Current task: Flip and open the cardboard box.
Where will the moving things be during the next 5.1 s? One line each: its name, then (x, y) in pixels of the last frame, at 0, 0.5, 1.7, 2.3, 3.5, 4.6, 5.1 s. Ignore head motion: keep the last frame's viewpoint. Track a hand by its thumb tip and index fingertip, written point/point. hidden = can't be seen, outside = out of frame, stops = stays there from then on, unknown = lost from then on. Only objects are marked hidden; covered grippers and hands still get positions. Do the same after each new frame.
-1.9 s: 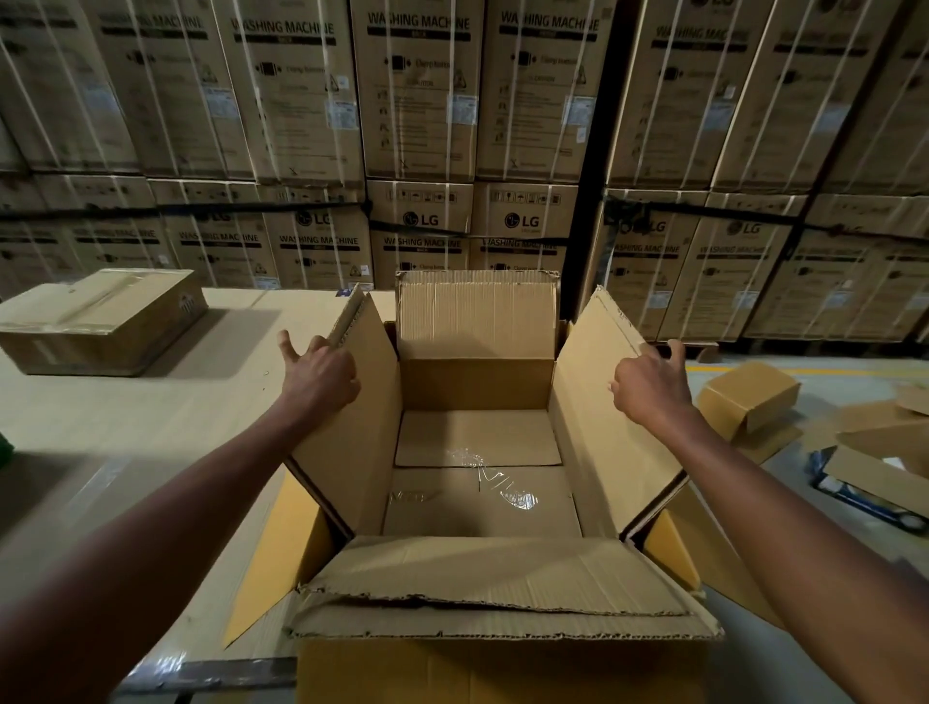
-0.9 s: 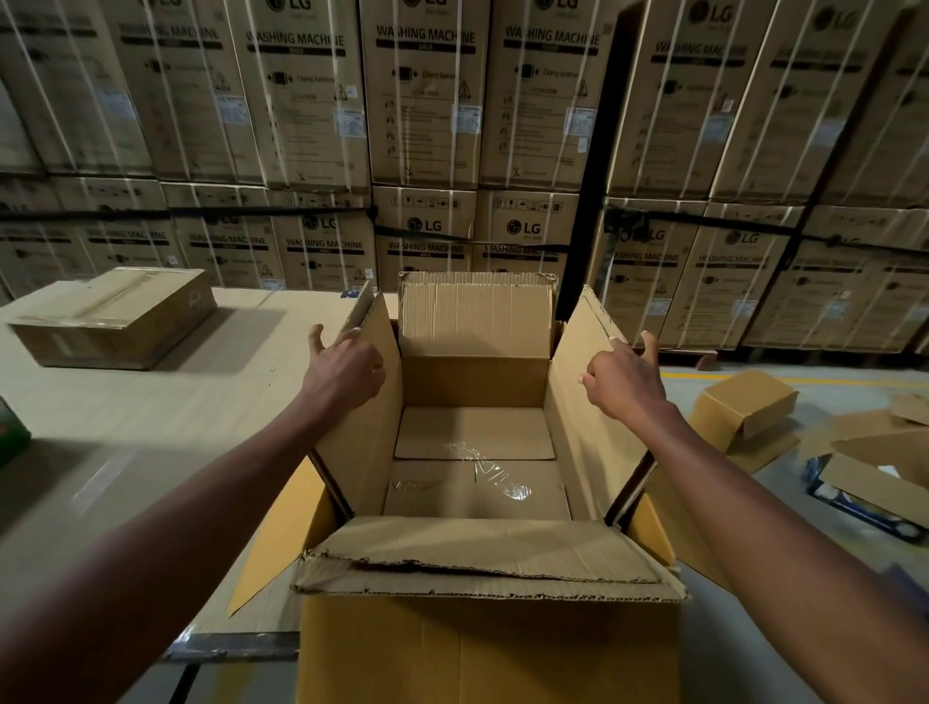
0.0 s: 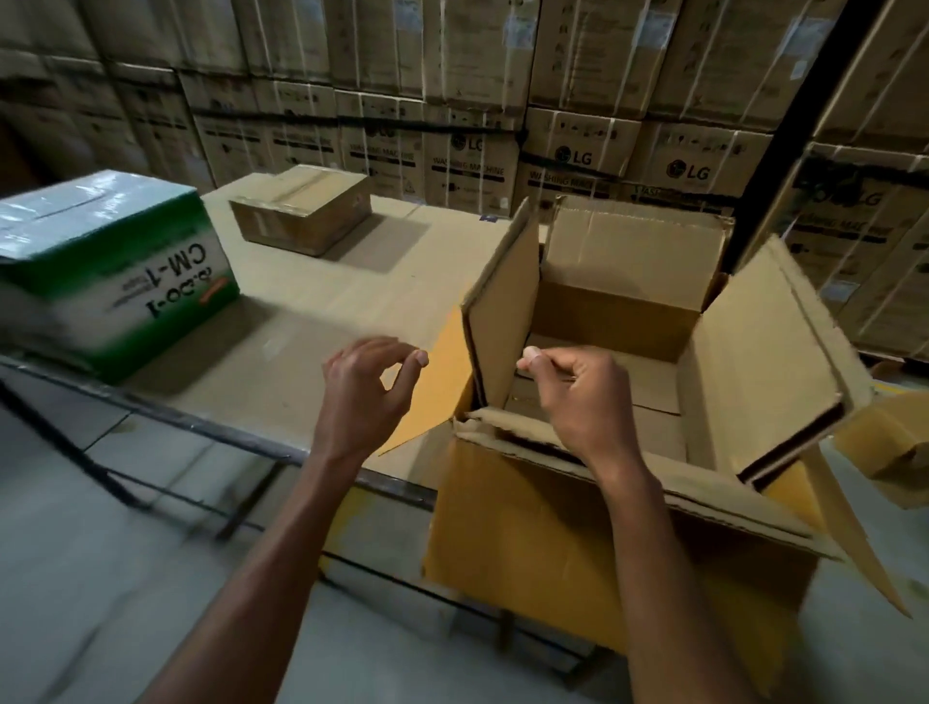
small brown Flipkart cardboard box: (302, 208) (302, 208) (302, 208) (293, 207) (307, 306) (298, 322) (283, 262)
left hand: (420, 355)/(420, 360) (233, 395)/(243, 404) (253, 289)/(258, 288) (267, 271)/(273, 268) (222, 342)/(224, 322) (179, 335)/(187, 322) (190, 266)/(170, 216)
right hand: (533, 352)/(523, 355) (271, 377)/(269, 401) (284, 266)/(289, 269) (302, 223)/(309, 206) (345, 367)/(343, 335) (308, 374)/(357, 379) (289, 285)/(330, 254)

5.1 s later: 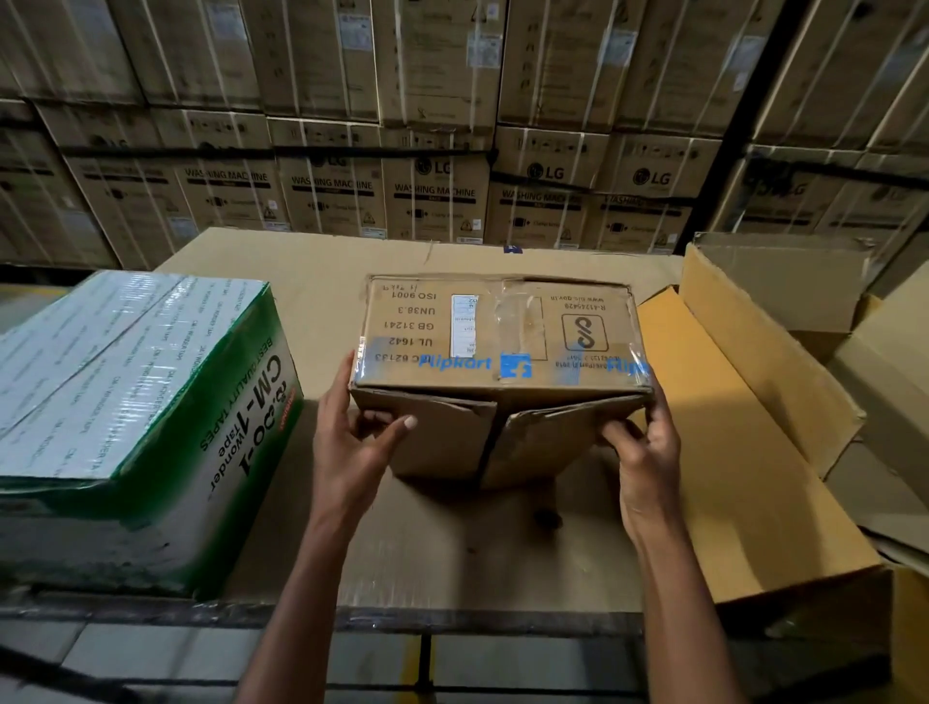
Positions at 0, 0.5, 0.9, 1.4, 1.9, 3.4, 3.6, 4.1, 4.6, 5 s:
small brown Flipkart cardboard box: (498, 377) (493, 390) (491, 398) (495, 387) (482, 473) (513, 485) (507, 481) (482, 475) (479, 481) (467, 477)
left hand: (418, 422)/(357, 351) (422, 410)/(357, 361) (436, 488)/(376, 438) (429, 463)/(380, 412) (420, 499)/(382, 476) (621, 517)/(629, 502) (596, 513)/(605, 500) (507, 515)/(525, 502) (464, 477)/(463, 450) (362, 490)/(349, 479)
right hand: (600, 426)/(627, 370) (569, 415)/(613, 376) (530, 495)/(565, 461) (554, 453)/(586, 453) (550, 483)/(586, 481) (622, 542)/(668, 511) (618, 529)/(656, 502) (503, 461)/(495, 460) (466, 419)/(406, 436) (365, 502)/(345, 513)

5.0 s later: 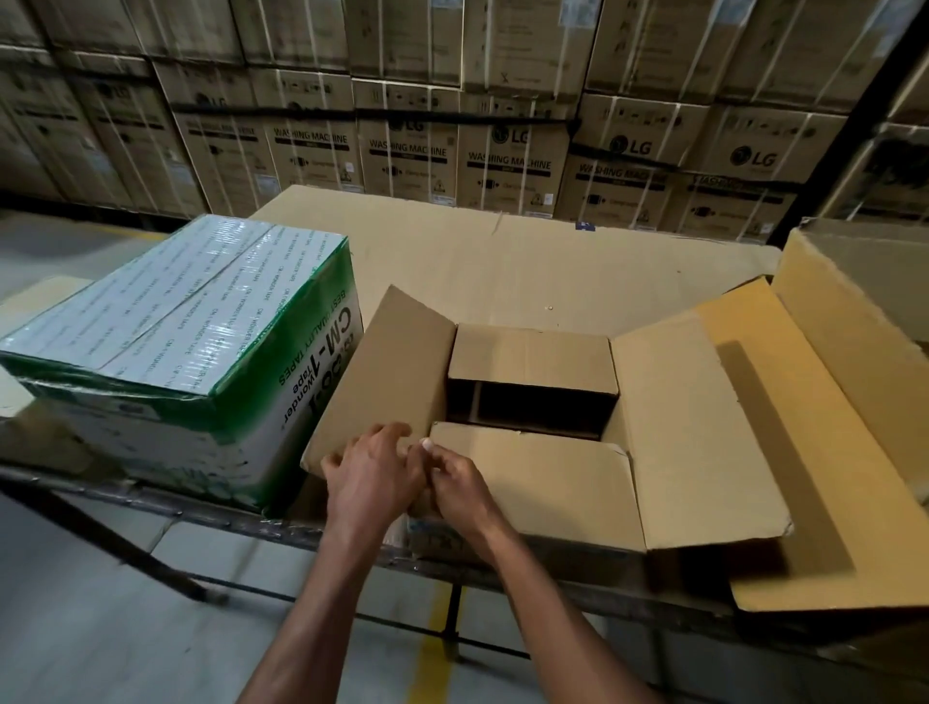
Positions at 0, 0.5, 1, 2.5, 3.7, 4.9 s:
small brown Flipkart cardboard box: (525, 438) (524, 438) (531, 444) (537, 475) (516, 440) (539, 472)
left hand: (420, 439)/(409, 428) (479, 444)/(473, 412) (483, 377)/(474, 406) (530, 456)/(518, 440) (507, 355)/(503, 321) (438, 506)/(427, 485)
right hand: (421, 451)/(401, 459) (549, 430)/(554, 412) (576, 401)/(575, 415) (543, 459)/(546, 426) (541, 365)/(546, 319) (652, 553)/(660, 511)

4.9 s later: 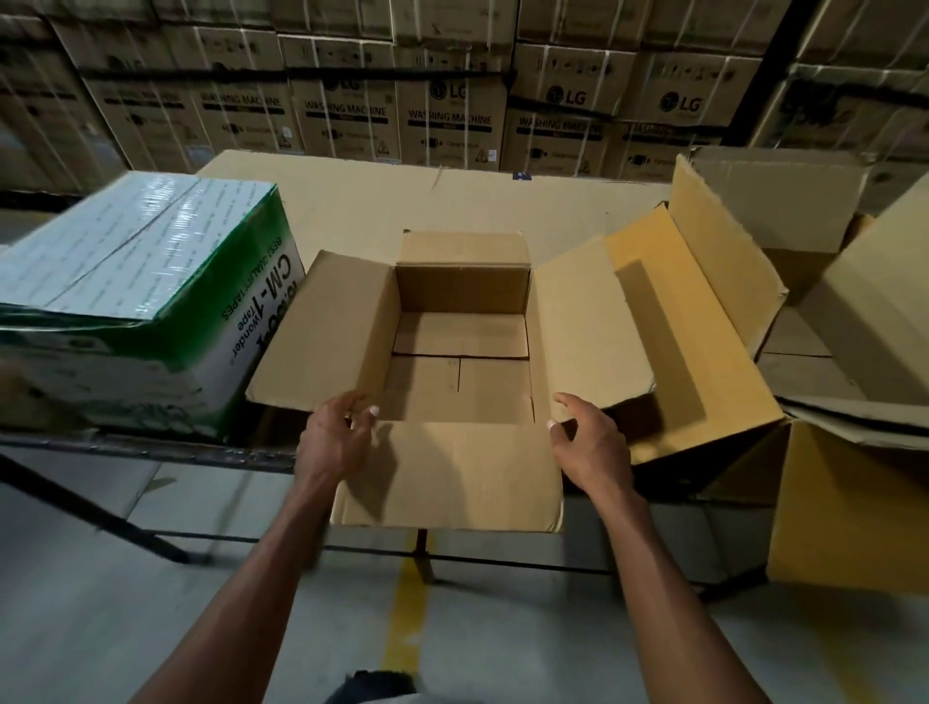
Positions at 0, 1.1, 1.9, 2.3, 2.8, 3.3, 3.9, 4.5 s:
small brown Flipkart cardboard box: (459, 370) (450, 370) (451, 356) (444, 354) (447, 368) (474, 390) (496, 342) outside
left hand: (374, 405)/(365, 393) (342, 350)/(337, 326) (378, 293)/(375, 293) (360, 285)/(354, 300) (338, 272)/(331, 291) (323, 252)/(320, 270) (249, 58)/(238, 82) unknown
right hand: (552, 422)/(560, 392) (576, 343)/(572, 308) (546, 295)/(542, 285) (552, 286)/(560, 305) (585, 286)/(584, 311) (651, 265)/(643, 296) (854, 129)/(831, 179) unknown

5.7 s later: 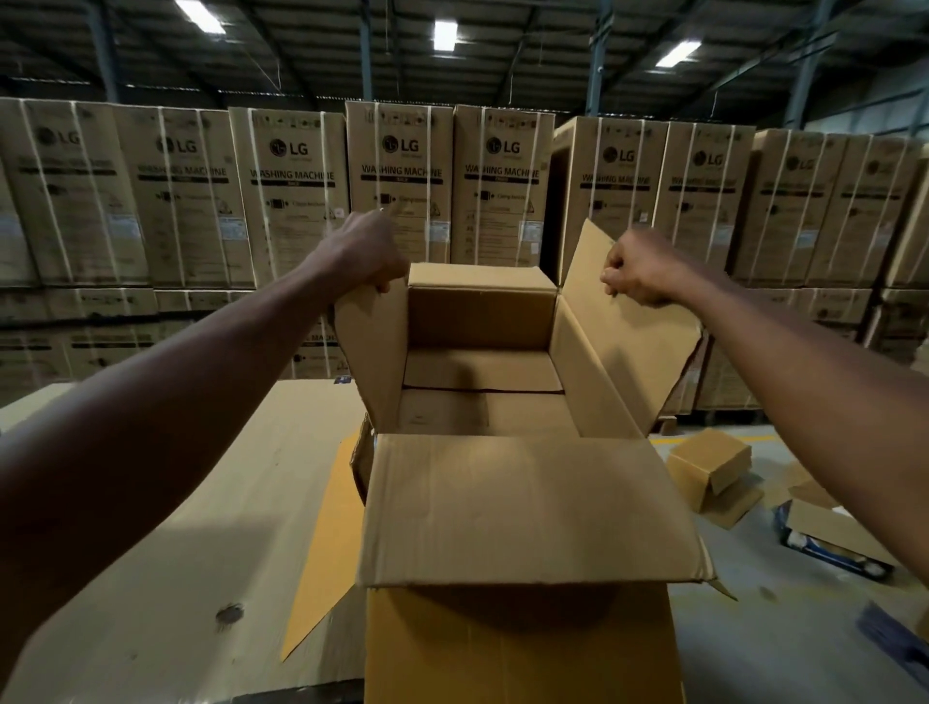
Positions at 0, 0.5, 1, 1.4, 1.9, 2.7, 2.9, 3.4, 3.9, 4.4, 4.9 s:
small brown Flipkart cardboard box: (486, 380) (490, 409) (481, 446) (477, 450) (473, 488) stops
left hand: (402, 261)/(397, 255) (418, 311)/(416, 311) (413, 361)/(411, 356) (411, 370)/(411, 367) (409, 419)/(414, 417) (399, 430)/(400, 436) (397, 427)/(399, 436) (408, 428)/(408, 433) (431, 417)/(431, 425) (358, 484)/(359, 483) outside
right hand: (605, 274)/(607, 286) (585, 316)/(586, 328) (568, 355)/(568, 366) (560, 366)/(560, 378) (552, 409)/(553, 420) (565, 431)/(562, 431) (572, 434)/(569, 434) (562, 431)/(564, 433) (538, 420)/(539, 422) (453, 451)/(447, 453) (143, 626)/(139, 635)

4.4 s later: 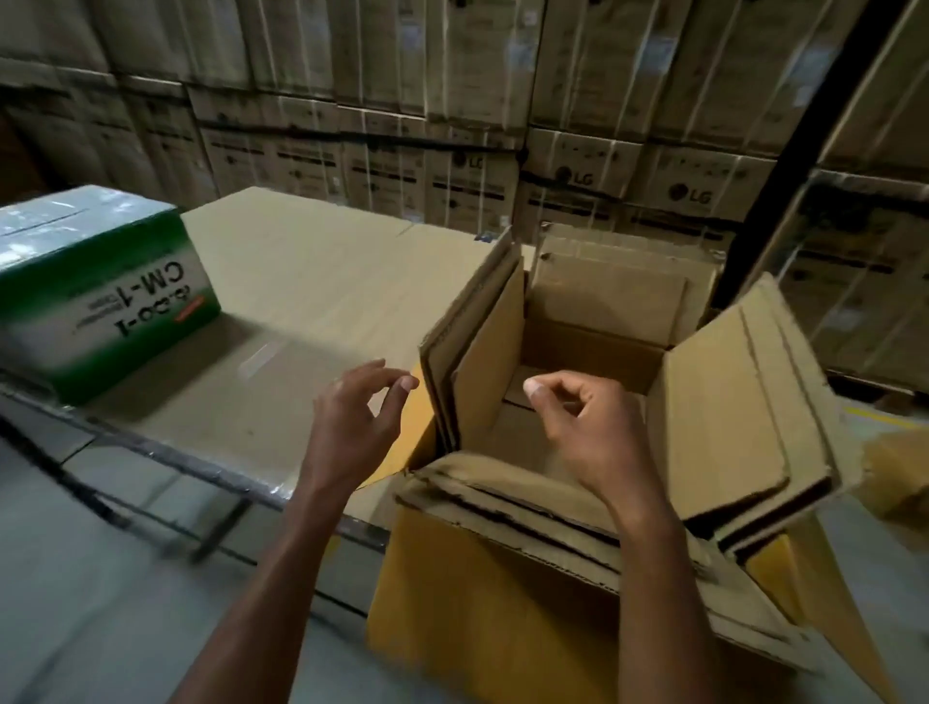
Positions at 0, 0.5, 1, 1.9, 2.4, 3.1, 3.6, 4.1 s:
green and white CM-1 tape box: (99, 287) (99, 287) (99, 287) (81, 290) (97, 296) (182, 305) (203, 330) (219, 323)
left hand: (406, 380)/(412, 377) (128, 491)/(148, 490) (6, 447)/(25, 448) outside outside outside outside/(36, 291) outside/(38, 279)
right hand: (532, 382)/(526, 380) (176, 446)/(176, 452) (85, 409)/(90, 407) outside outside (115, 322)/(160, 320) (76, 279)/(143, 297) (156, 309)/(188, 327)

